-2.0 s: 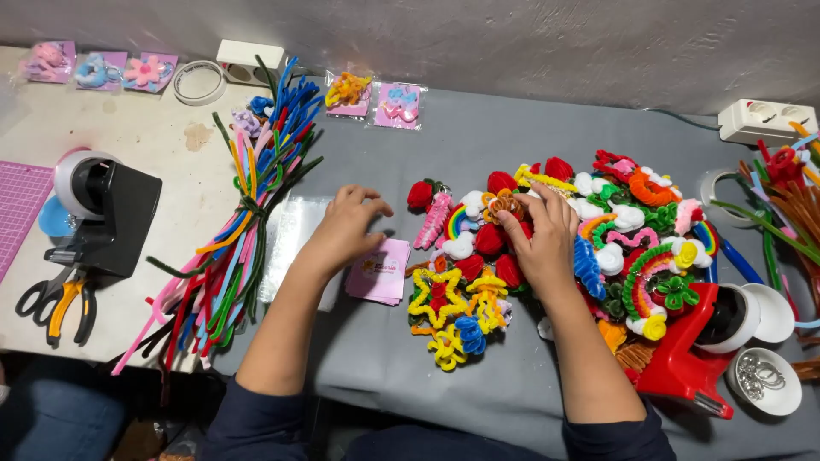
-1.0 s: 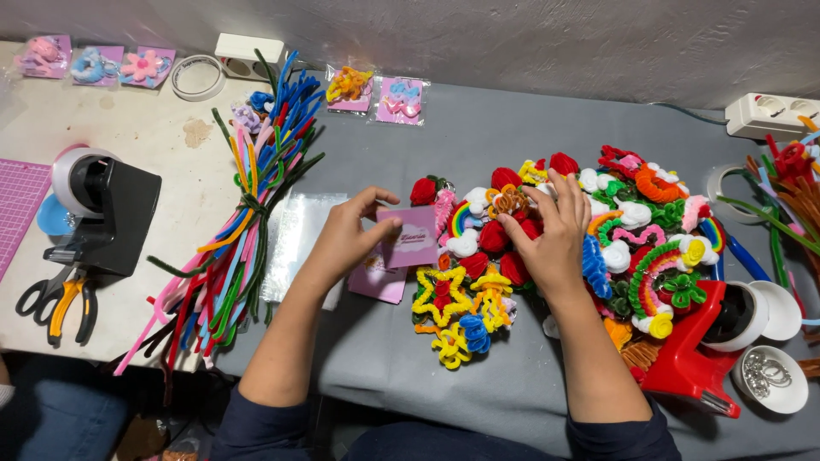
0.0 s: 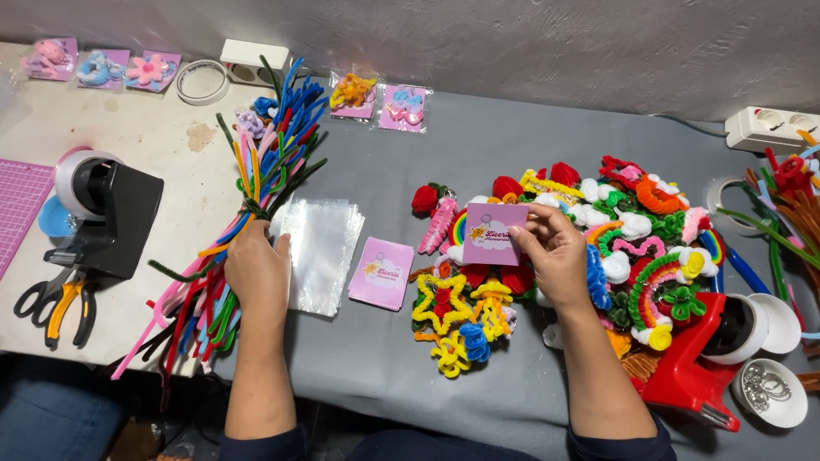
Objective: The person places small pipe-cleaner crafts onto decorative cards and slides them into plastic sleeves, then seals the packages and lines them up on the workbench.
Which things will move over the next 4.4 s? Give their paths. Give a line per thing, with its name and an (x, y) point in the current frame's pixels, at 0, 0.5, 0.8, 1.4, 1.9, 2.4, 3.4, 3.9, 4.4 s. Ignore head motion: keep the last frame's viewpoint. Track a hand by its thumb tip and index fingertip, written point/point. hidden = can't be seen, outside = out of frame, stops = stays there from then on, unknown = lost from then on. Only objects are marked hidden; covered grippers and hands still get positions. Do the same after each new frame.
pink printed backing card: (495, 234) (494, 235) (497, 230) (573, 161) (517, 208) (479, 247) (471, 269) stops
clear plastic sleeve: hidden (316, 254) (320, 246) (487, 241) (466, 254) (468, 263) (478, 262) stops
left hand: (284, 241)/(268, 229) (287, 239)/(281, 235) (317, 225)/(319, 210) (476, 227)/(476, 230) (465, 225)/(469, 230) (461, 221)/(465, 229) (423, 411)/(412, 409) unknown
right hand: (511, 230)/(520, 202) (509, 230)/(519, 201) (520, 226)/(531, 197) (616, 178)/(620, 169) (560, 196)/(562, 185) (506, 227)/(507, 218) (498, 251)/(498, 241) stops

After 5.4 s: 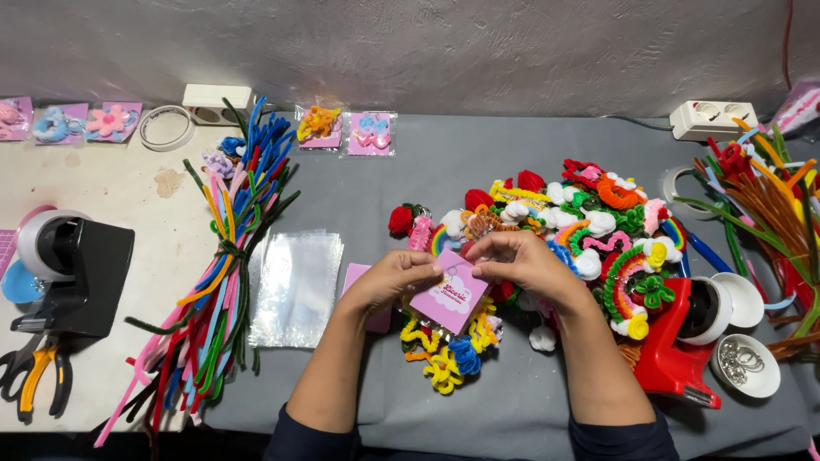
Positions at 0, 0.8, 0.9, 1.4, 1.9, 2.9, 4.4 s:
pink printed backing card: (450, 291) (417, 258) (412, 250) (421, 254) (408, 245) (409, 245) (431, 243)
clear plastic sleeve: (452, 287) (421, 248) (410, 241) (421, 239) (406, 229) (407, 229) (428, 226)
left hand: (443, 270)/(450, 270) (411, 242)/(418, 246) (402, 233)/(410, 235) (412, 237)/(421, 239) (398, 231)/(405, 231) (398, 232)/(405, 229) (419, 231)/(428, 229)
right hand: (471, 272)/(466, 260) (521, 187)/(521, 179) (521, 184)/(522, 179) (509, 192)/(517, 191) (550, 164)/(552, 164) (579, 188)/(598, 183) (516, 202)/(524, 187)

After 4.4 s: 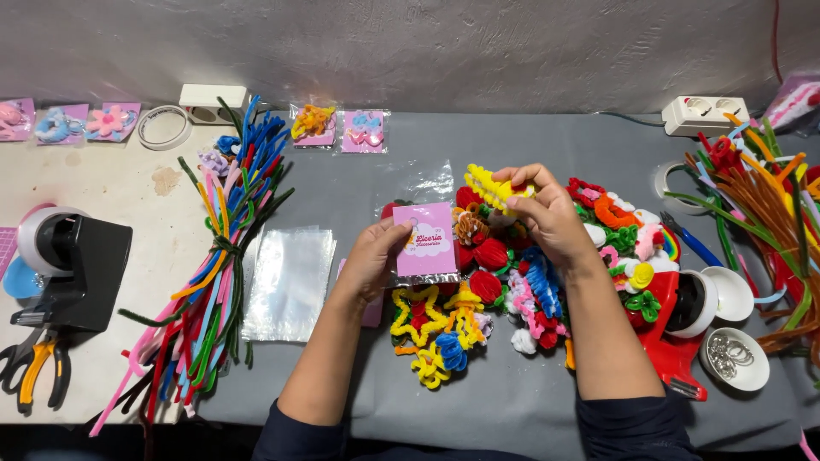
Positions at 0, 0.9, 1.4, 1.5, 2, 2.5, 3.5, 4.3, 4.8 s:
pink printed backing card: (424, 239) (413, 244) (414, 244) (414, 243) (413, 242) (413, 241) (413, 244) (428, 278) (431, 299)
clear plastic sleeve: (422, 223) (412, 228) (411, 228) (411, 226) (411, 225) (412, 226) (412, 228) (433, 268) (441, 287)
yellow pipe-cleaner cake slice: (495, 191) (469, 168) (485, 200) (484, 206) (475, 210) (479, 210) (490, 205) (502, 213) (498, 200)
left hand: (412, 227)/(422, 226) (400, 232)/(410, 227) (399, 231)/(409, 226) (398, 230)/(409, 224) (397, 230)/(409, 224) (399, 230)/(410, 224) (401, 231)/(412, 228) (416, 259)/(428, 259) (425, 280)/(436, 280)
right hand: (507, 198)/(515, 183) (492, 179)/(484, 151) (520, 211)/(499, 177) (516, 223)/(498, 184) (502, 233)/(489, 196) (507, 220)/(479, 197) (495, 230)/(504, 189) (509, 219)/(523, 181) (521, 206)/(525, 185)

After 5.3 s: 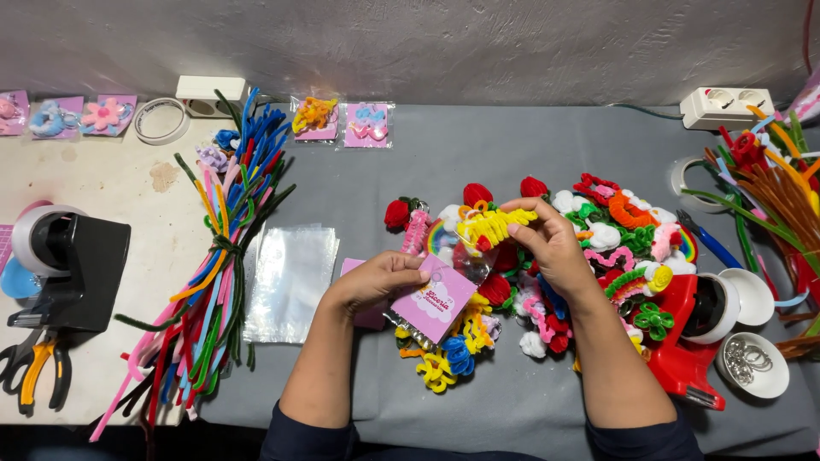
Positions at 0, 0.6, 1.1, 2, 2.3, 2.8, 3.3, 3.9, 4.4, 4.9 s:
pink printed backing card: (434, 298) (438, 307) (439, 305) (429, 256) (430, 255) (432, 256) (438, 251) (441, 252) (437, 248) (450, 253)
clear plastic sleeve: (443, 287) (447, 296) (446, 295) (444, 252) (446, 251) (446, 249) (450, 246) (454, 247) (454, 242) (464, 248)
yellow pipe-cleaner cake slice: (493, 228) (478, 241) (472, 250) (495, 218) (483, 226) (479, 224) (479, 218) (452, 234) (443, 238) (461, 245)
left hand: (428, 278)/(439, 277) (437, 280)/(451, 275) (435, 269)/(441, 272) (401, 226)/(428, 221) (401, 224)/(429, 218) (410, 231)/(433, 217) (412, 226)/(435, 212) (411, 229)/(430, 213) (424, 247)/(434, 216) (402, 216)/(435, 210)
right hand: (512, 228)/(507, 208) (498, 235)/(491, 221) (487, 247)/(482, 240) (518, 225)/(516, 205) (506, 231)/(503, 212) (502, 229)/(501, 209) (485, 236)/(487, 230) (480, 251)/(481, 221) (507, 227)/(496, 222) (499, 235)/(487, 211)

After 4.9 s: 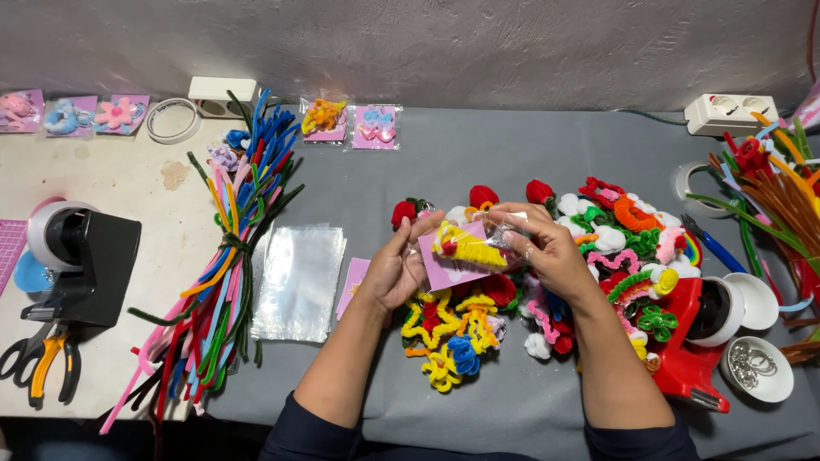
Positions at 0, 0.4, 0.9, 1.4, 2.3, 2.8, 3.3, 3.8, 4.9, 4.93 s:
yellow pipe-cleaner cake slice: (466, 247) (472, 250) (475, 253) (472, 256) (469, 258) (476, 259) (472, 260) (458, 249) (448, 241) (447, 239)
left hand: (407, 217)/(441, 212) (427, 235)/(448, 226) (427, 226)/(455, 228) (434, 234)/(453, 235) (432, 237)/(450, 238) (448, 250)/(453, 229) (447, 239)/(452, 228) (434, 238)/(440, 230) (423, 231)/(433, 223) (423, 230)/(432, 222)
right hand: (504, 237)/(492, 213) (491, 249)/(491, 237) (488, 247)/(491, 242) (494, 267)/(489, 246) (491, 256)/(492, 248) (488, 250)/(491, 242) (486, 261)/(479, 221) (490, 269)/(487, 252) (483, 278)/(483, 253) (485, 275)/(486, 253)

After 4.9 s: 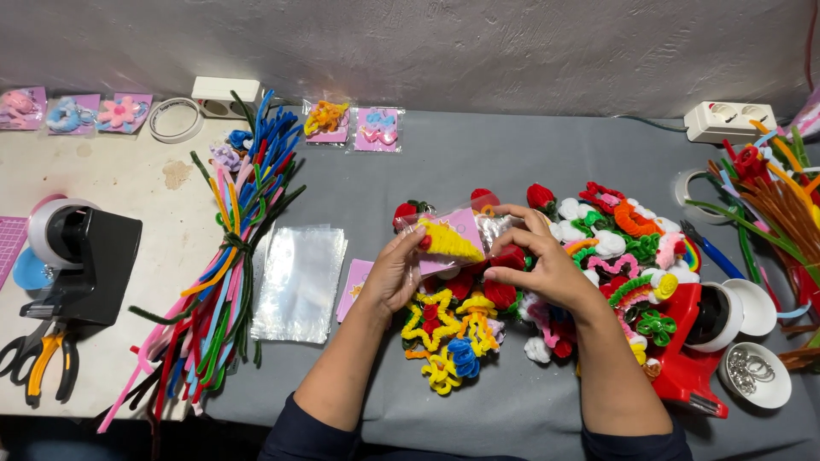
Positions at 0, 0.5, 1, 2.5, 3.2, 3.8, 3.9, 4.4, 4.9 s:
pink printed backing card: (450, 243) (465, 256) (461, 280) (481, 270) (459, 261) (461, 268) (460, 266) (455, 270) (478, 279)
clear plastic sleeve: (461, 239) (467, 254) (462, 271) (481, 263) (460, 261) (460, 270) (460, 269) (456, 271) (478, 279)
yellow pipe-cleaner cake slice: (447, 241) (467, 269) (463, 284) (481, 274) (460, 268) (462, 273) (460, 271) (453, 276) (478, 289)
left hand: (424, 232)/(433, 223) (414, 242)/(432, 219) (439, 238)/(444, 233) (455, 250)/(460, 241) (440, 236)/(443, 234) (429, 235)/(433, 232) (428, 233)/(431, 229) (429, 231)/(431, 229) (473, 240)/(476, 235)
right hand: (486, 277)/(487, 255) (508, 247)/(507, 246) (501, 251)/(502, 217) (522, 239)/(522, 232) (494, 256)/(487, 257) (507, 241)/(499, 254) (507, 241)/(500, 254) (508, 241)/(495, 235) (475, 255)/(468, 256)

